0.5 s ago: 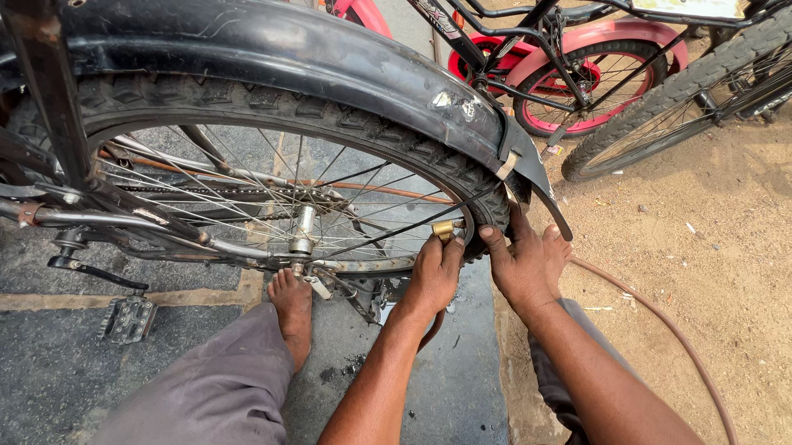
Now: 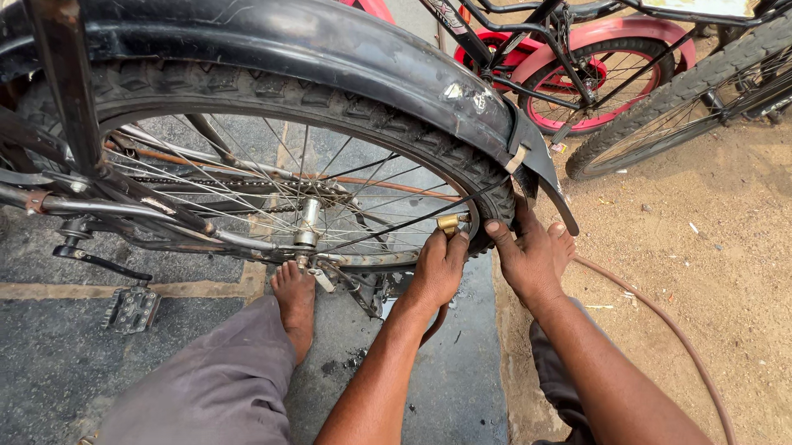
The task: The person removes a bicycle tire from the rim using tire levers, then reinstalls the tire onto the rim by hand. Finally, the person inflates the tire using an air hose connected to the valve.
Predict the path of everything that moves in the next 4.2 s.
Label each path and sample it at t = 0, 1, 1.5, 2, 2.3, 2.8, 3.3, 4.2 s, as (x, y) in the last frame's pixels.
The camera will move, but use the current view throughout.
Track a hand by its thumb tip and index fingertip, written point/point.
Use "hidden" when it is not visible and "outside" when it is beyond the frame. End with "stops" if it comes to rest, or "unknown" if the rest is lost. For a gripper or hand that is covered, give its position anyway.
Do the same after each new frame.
reddish air hose with brass chuck: (448, 224) (454, 228) (446, 260) (439, 261) (443, 236) (440, 228) stops
left hand: (463, 237)/(461, 251) (467, 239)/(465, 237) (461, 268)/(444, 259) (446, 269)/(431, 255) (454, 252)/(449, 247) (449, 239)/(466, 250) (446, 237)/(465, 251) (455, 238)/(466, 259)
right hand: (485, 227)/(515, 200) (491, 227)/(503, 202) (503, 226)/(518, 208) (499, 226)/(518, 198) (493, 234)/(515, 203) (489, 230)/(508, 203) (485, 229)/(505, 210) (482, 230)/(507, 210)

